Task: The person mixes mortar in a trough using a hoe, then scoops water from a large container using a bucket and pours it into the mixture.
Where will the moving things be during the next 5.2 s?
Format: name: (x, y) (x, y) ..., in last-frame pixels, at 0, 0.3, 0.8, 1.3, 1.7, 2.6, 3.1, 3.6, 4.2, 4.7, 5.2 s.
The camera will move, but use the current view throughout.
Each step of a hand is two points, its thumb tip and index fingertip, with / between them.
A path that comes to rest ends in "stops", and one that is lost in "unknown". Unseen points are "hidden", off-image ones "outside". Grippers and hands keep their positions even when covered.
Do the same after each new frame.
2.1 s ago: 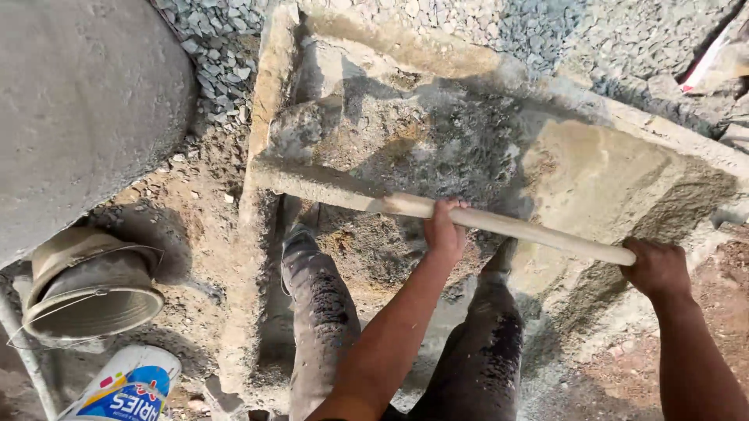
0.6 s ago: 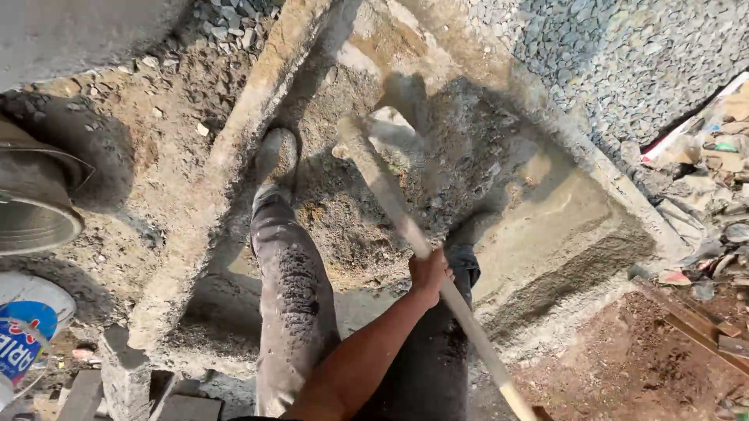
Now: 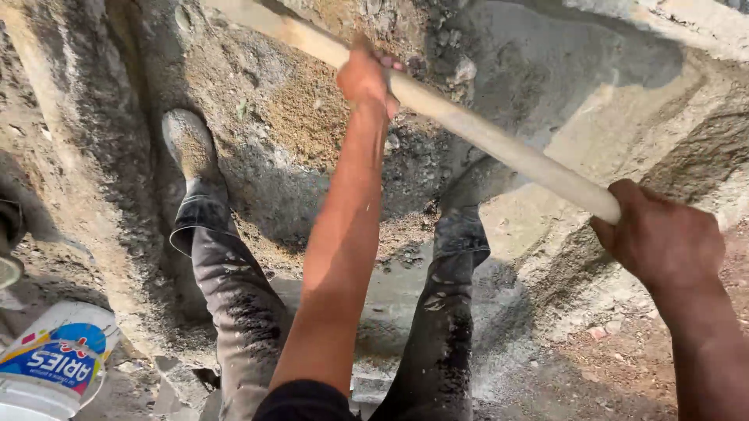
hoe with long wooden handle: (351, 61) (329, 91) (344, 204) (255, 72) (269, 52) (296, 144) (360, 177) (353, 142) (389, 171) (408, 189) (364, 278)
left hand: (365, 35)/(375, 51) (367, 103)/(365, 115) (386, 214)/(387, 219) (293, 51)/(294, 50) (276, 44)/(284, 49) (320, 148)/(327, 153) (383, 197)/(375, 203) (360, 130)/(367, 138) (409, 186)/(390, 185) (415, 221)/(397, 194) (375, 303)/(358, 283)
right hand: (595, 220)/(619, 211) (492, 348)/(509, 335) (526, 301)/(530, 292) (481, 108)/(477, 102) (493, 144)/(500, 132) (513, 289)/(516, 299) outside/(450, 417) (569, 269)/(565, 262) (441, 415)/(454, 401) outside outside

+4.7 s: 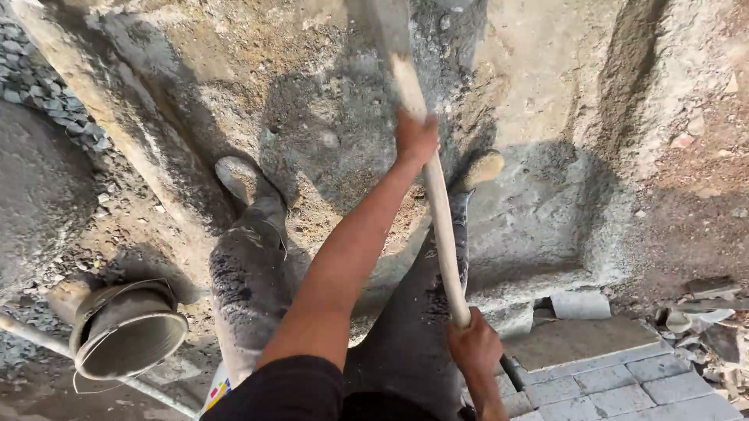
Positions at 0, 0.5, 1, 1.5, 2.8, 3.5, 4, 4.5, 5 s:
hoe with long wooden handle: (410, 94) (420, 196) (326, 121) (273, 171) (281, 165) (339, 221) (398, 286) (382, 190) (304, 151)
left hand: (430, 120)/(407, 111) (438, 212)/(417, 204) (350, 130)/(349, 142) (303, 168)/(304, 170) (300, 163)/(310, 176) (344, 218)/(350, 225) (421, 256)/(409, 251) (392, 186)/(394, 192) (327, 150)/(330, 157)
right hand: (452, 323)/(466, 314) (459, 394)/(466, 382) (434, 314)/(440, 298) (444, 269)/(446, 257) (427, 299)/(430, 280) (462, 360)/(465, 332) (513, 285)/(509, 271) (479, 340)/(487, 331) (442, 273)/(448, 260)

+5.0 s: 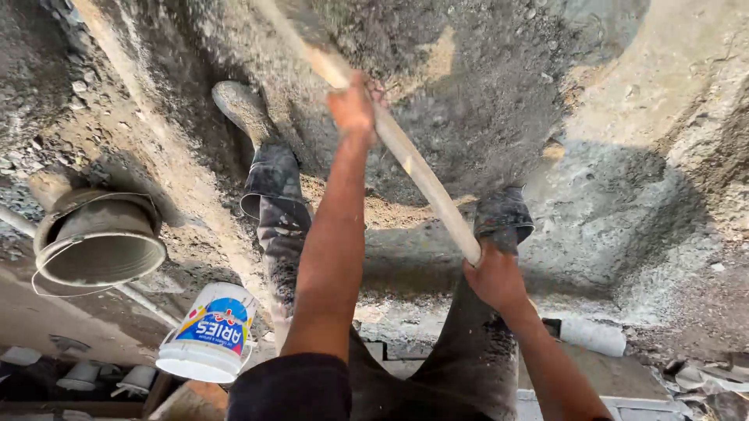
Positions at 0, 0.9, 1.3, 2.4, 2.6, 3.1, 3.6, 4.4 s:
hoe with long wooden handle: (342, 77) (411, 215) (393, 127) (355, 70) (414, 191) (401, 145) (377, 67) (363, 164)
left hand: (372, 83)/(373, 94) (430, 220)/(421, 214) (414, 127)/(413, 135) (381, 75)/(384, 85) (438, 194)/(429, 193) (427, 154)/(422, 159) (404, 72)/(382, 82) (376, 161)/(362, 160)
right hand: (469, 268)/(481, 255) (518, 359)/(523, 338) (474, 313)/(489, 302) (458, 267)/(472, 254) (497, 345)/(511, 318) (474, 346)/(481, 317) (438, 270)/(451, 250) (476, 357)/(478, 334)

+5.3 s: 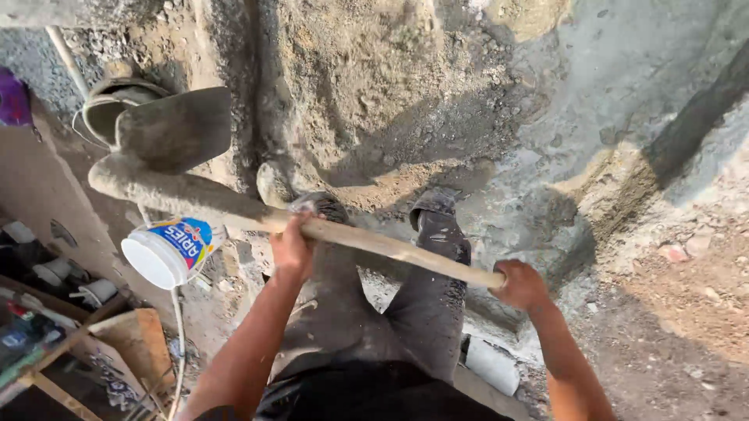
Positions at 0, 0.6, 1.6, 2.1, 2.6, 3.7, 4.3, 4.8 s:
hoe with long wooden handle: (281, 222) (299, 282) (395, 186) (413, 107) (342, 173) (324, 200) (380, 168) (428, 188)
left hand: (304, 215)/(306, 212) (296, 275)/(302, 272) (373, 155)/(375, 155) (421, 89)/(426, 84) (327, 148)/(329, 152) (317, 178)/(323, 179) (409, 143)/(416, 141) (397, 164)/(395, 163)
right hand: (492, 288)/(497, 270) (496, 296)/(500, 282) (536, 31)/(524, 28) outside (467, 28)/(459, 18) (499, 127)/(505, 106) (461, 210)/(475, 162) (538, 17)/(521, 17)

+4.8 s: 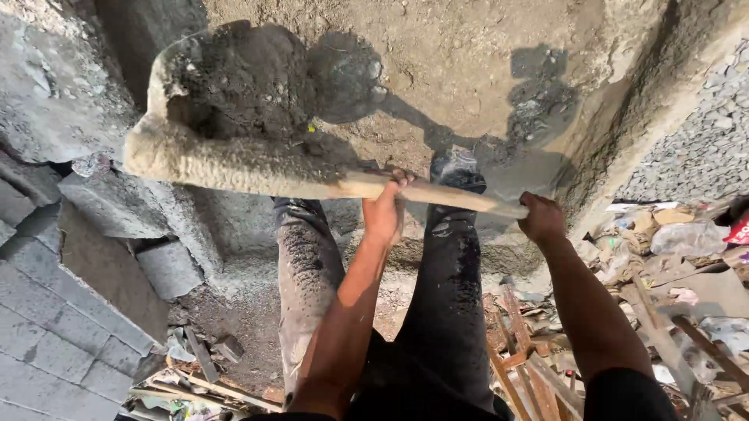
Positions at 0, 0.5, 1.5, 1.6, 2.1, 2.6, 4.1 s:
hoe with long wooden handle: (360, 186) (330, 72) (406, 134) (382, 140) (459, 129) (440, 162) (392, 149)
left hand: (399, 184)/(394, 174) (346, 66)/(348, 70) (465, 123)/(463, 129) (412, 117)/(411, 133) (431, 129)/(430, 131) (478, 159)/(478, 164) (410, 162)/(392, 160)
right hand: (523, 215)/(524, 203) (443, 244)/(458, 234) (564, 160)/(565, 148) (525, 155)/(523, 148) (549, 319)/(560, 306) (578, 268)/(588, 250) (419, 326)/(432, 318)

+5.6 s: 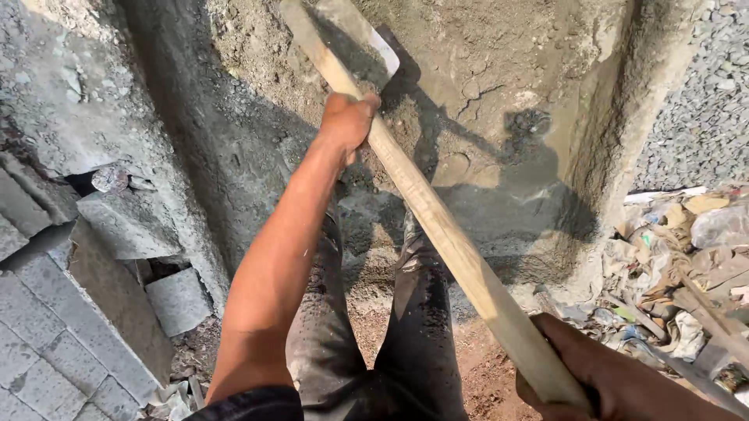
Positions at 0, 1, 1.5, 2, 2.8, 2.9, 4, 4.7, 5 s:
hoe with long wooden handle: (342, 82) (390, 120) (582, 123) (633, 77) (639, 28) stops
left hand: (377, 98)/(377, 116) (451, 160)/(434, 150) (240, 252)/(220, 256) (286, 309)/(287, 319) unknown
right hand: (538, 396)/(522, 336) (497, 342)/(499, 331) (592, 245)/(591, 250) (657, 175)/(646, 184) unknown

